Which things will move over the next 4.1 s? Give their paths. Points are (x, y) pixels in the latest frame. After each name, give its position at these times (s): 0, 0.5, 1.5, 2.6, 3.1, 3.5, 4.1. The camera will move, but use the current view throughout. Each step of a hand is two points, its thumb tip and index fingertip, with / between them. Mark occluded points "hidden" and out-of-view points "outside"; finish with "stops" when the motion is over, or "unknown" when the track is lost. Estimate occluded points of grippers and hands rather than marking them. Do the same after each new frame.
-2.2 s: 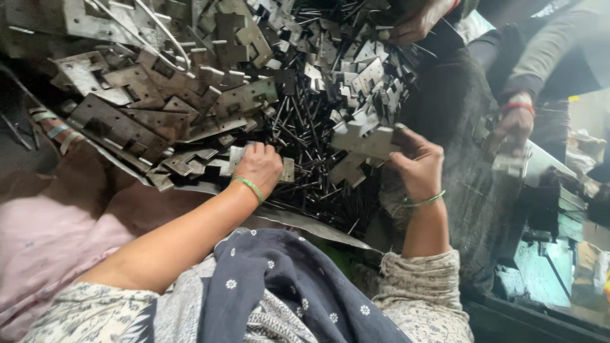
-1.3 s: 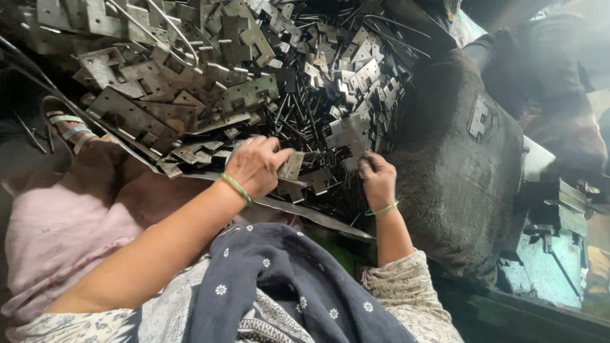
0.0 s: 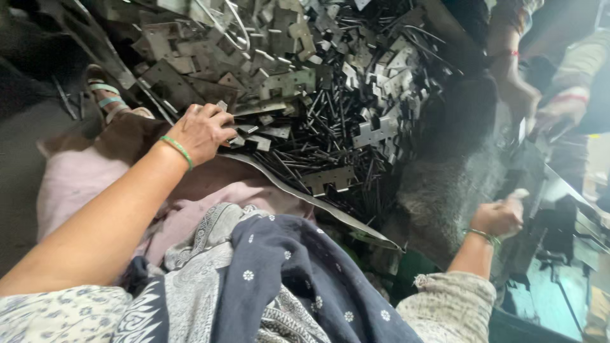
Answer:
steel hinge leaf: (401, 182) (487, 208) (487, 208) (487, 208) (487, 208) hidden hidden
steel hinge leaf: (401, 177) (487, 208) (487, 208) (487, 208) (487, 208) hidden hidden
steel hinge leaf: (223, 122) (267, 131) (237, 124) (266, 151) (390, 170) (461, 181) (488, 216)
steel hinge leaf: hidden hidden (318, 114) (294, 158) (391, 168) (461, 181) (488, 216)
steel hinge leaf: hidden hidden hidden hidden (291, 156) (279, 174) (268, 124)
left hand: (220, 139)/(233, 136) (262, 132)/(266, 125) (237, 131)/(246, 115) (291, 155)/(295, 155) (285, 159)/(286, 157) (279, 172)/(280, 170) (271, 112)/(273, 109)
right hand: (493, 198)/(512, 184) (330, 203)/(316, 179) (337, 133)/(330, 105) (300, 185)/(300, 156) (394, 191)/(393, 165) (447, 207)/(474, 191) (412, 167)/(405, 141)

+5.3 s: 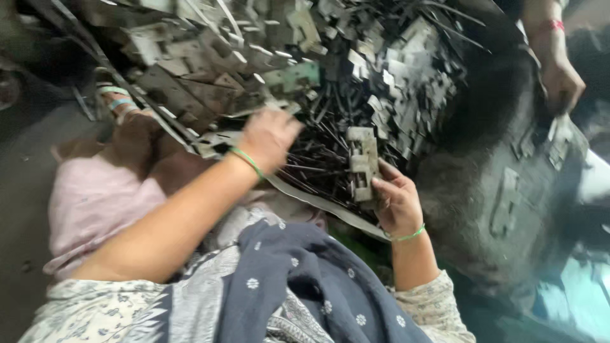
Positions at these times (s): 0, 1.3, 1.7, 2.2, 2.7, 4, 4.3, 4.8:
steel hinge leaf: (362, 164) (525, 208) stops
steel hinge leaf: (362, 162) (525, 208) stops
steel hinge leaf: hidden (308, 149) (320, 145) (295, 100) (247, 126) (272, 158) (336, 142) (424, 167)
steel hinge leaf: hidden hidden (410, 99) (380, 139) (347, 123) (280, 160) (336, 142) (424, 167)
left hand: (282, 143)/(296, 128) (315, 152)/(319, 147) (323, 155)/(331, 149) (308, 105)/(309, 96) (261, 112)/(266, 105) (262, 125)/(275, 123) (315, 181)/(307, 135) (270, 100)/(268, 103)
right hand: (371, 179)/(366, 154) (396, 120)/(425, 99) (404, 124)/(413, 103) (412, 147)/(412, 139) (354, 143)/(360, 134) (296, 175)/(294, 151) (343, 164)/(339, 140) (474, 188)/(500, 176)

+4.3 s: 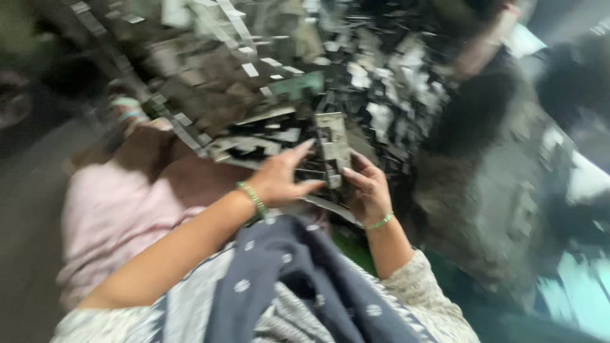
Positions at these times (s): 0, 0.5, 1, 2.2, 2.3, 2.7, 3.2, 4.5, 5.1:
steel hinge leaf: (333, 149) (418, 170) (488, 187) (488, 187) hidden hidden hidden hidden hidden
steel hinge leaf: (333, 149) (418, 170) (488, 187) (488, 187) hidden hidden hidden hidden hidden
steel hinge leaf: hidden (289, 123) (282, 111) (291, 165) (319, 160) (412, 182) (525, 208) stops
steel hinge leaf: hidden hidden hidden hidden hidden (223, 137) (261, 105) (320, 169) (482, 178)
steel hinge leaf: hidden hidden hidden (352, 138) (352, 138) (352, 138) (351, 135) (327, 172) (483, 177)
left hand: (314, 187)/(305, 143) (267, 110)/(266, 113) (284, 115)/(290, 98) (306, 148)/(311, 158) (323, 183)/(313, 145) (219, 157)/(233, 151) (235, 85)/(265, 84) (345, 166)/(333, 168) (282, 115)/(289, 113)
right hand: (340, 169)/(336, 146) (469, 189)/(493, 176) (387, 155)/(399, 135) (309, 191)/(312, 164) (336, 170)/(334, 148) (516, 184)/(538, 166) (356, 145)/(369, 129) (337, 192)/(339, 164) (474, 192)/(496, 179)

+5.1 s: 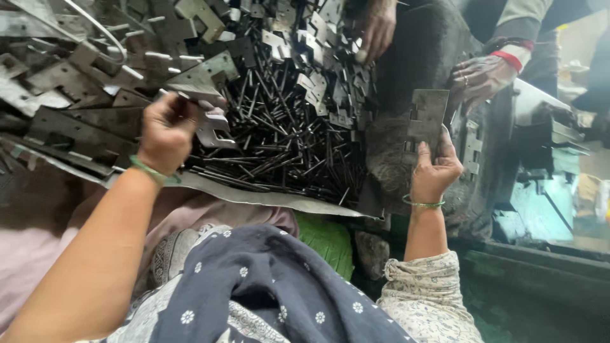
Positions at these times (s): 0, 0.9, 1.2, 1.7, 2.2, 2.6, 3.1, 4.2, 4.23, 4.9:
steel hinge leaf: (426, 126) (437, 141) (437, 141) hidden hidden hidden hidden hidden hidden hidden
steel hinge leaf: (426, 124) (437, 141) (437, 141) hidden hidden hidden hidden hidden hidden hidden
steel hinge leaf: (205, 114) (204, 162) (209, 165) (156, 131) (205, 155) (256, 146) (379, 110) (449, 131) stops
steel hinge leaf: hidden hidden (357, 61) (298, 125) (247, 141) (255, 144) (379, 110) (449, 131) stops
steel hinge leaf: hidden hidden hidden hidden hidden hidden (136, 131) (224, 156) (224, 156) (217, 143)
steel hinge leaf: hidden hidden hidden hidden hidden hidden hidden (298, 128) (286, 117) (284, 128)
left hand: (200, 110)/(208, 105) (215, 163)/(218, 160) (222, 163)/(222, 161) (176, 116)/(180, 118) (209, 135)/(227, 129) (251, 157)/(233, 124) (134, 138)/(138, 127) (226, 159)/(229, 155) (227, 159)/(229, 156) (231, 160)/(221, 116)
right hand: (422, 141)/(440, 123) (320, 117)/(337, 66) (353, 92)/(358, 62) (322, 121)/(321, 109) (275, 167)/(274, 147) (292, 156)/(284, 133) (388, 135)/(393, 114) (309, 138)/(298, 107) (313, 138)/(303, 110) (301, 159)/(300, 126)

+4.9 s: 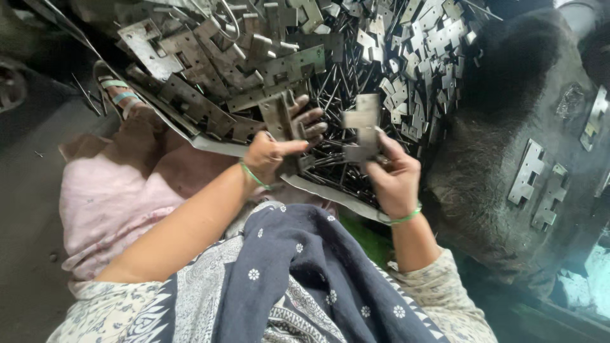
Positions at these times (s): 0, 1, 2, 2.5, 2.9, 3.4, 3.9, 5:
steel hinge leaf: (284, 129) hidden (539, 205) (539, 205) (539, 205) (539, 205) (539, 205) hidden
steel hinge leaf: (362, 129) hidden (539, 205) (539, 205) (539, 205) (539, 205) (539, 205) hidden
steel hinge leaf: hidden (284, 128) (275, 126) (275, 132) (277, 133) (278, 138) (284, 136) (304, 117)
left hand: (305, 146)/(306, 104) (268, 129)/(262, 123) (271, 133)/(266, 122) (269, 134)/(274, 126) (267, 138)/(276, 128) (271, 141)/(279, 131) (274, 139)/(283, 129) (281, 113)/(293, 101)
right hand: (366, 163)/(373, 131) (521, 188)/(556, 170) (408, 127)/(455, 95) (425, 128)/(459, 94) (428, 121)/(460, 100) (440, 109)/(451, 106) (429, 120)/(440, 113) (384, 131)/(405, 111)

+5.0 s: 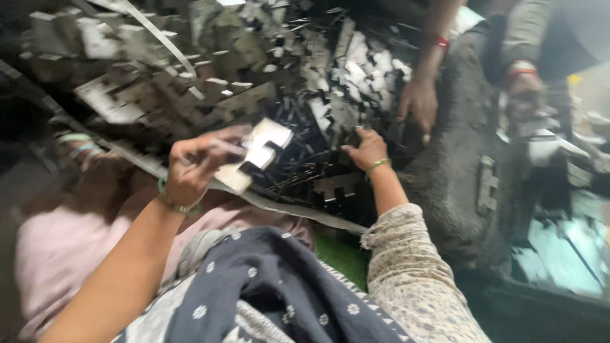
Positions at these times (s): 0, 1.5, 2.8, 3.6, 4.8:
steel hinge leaf: (254, 155) (175, 131) (288, 163) (466, 177) (466, 177)
steel hinge leaf: hidden (316, 116) (296, 161) (466, 177) (466, 177)
steel hinge leaf: hidden hidden hidden (232, 121) (216, 158)
steel hinge leaf: hidden hidden hidden (366, 126) (324, 166)
left hand: (231, 155)/(241, 142) (188, 161)/(181, 122) (288, 183)/(274, 148) (251, 137)/(235, 130) (226, 131)/(233, 125)
right hand: (343, 148)/(358, 127) (324, 145)/(315, 121) (309, 191)/(309, 160) (362, 141)/(372, 129) (322, 171)/(324, 143)

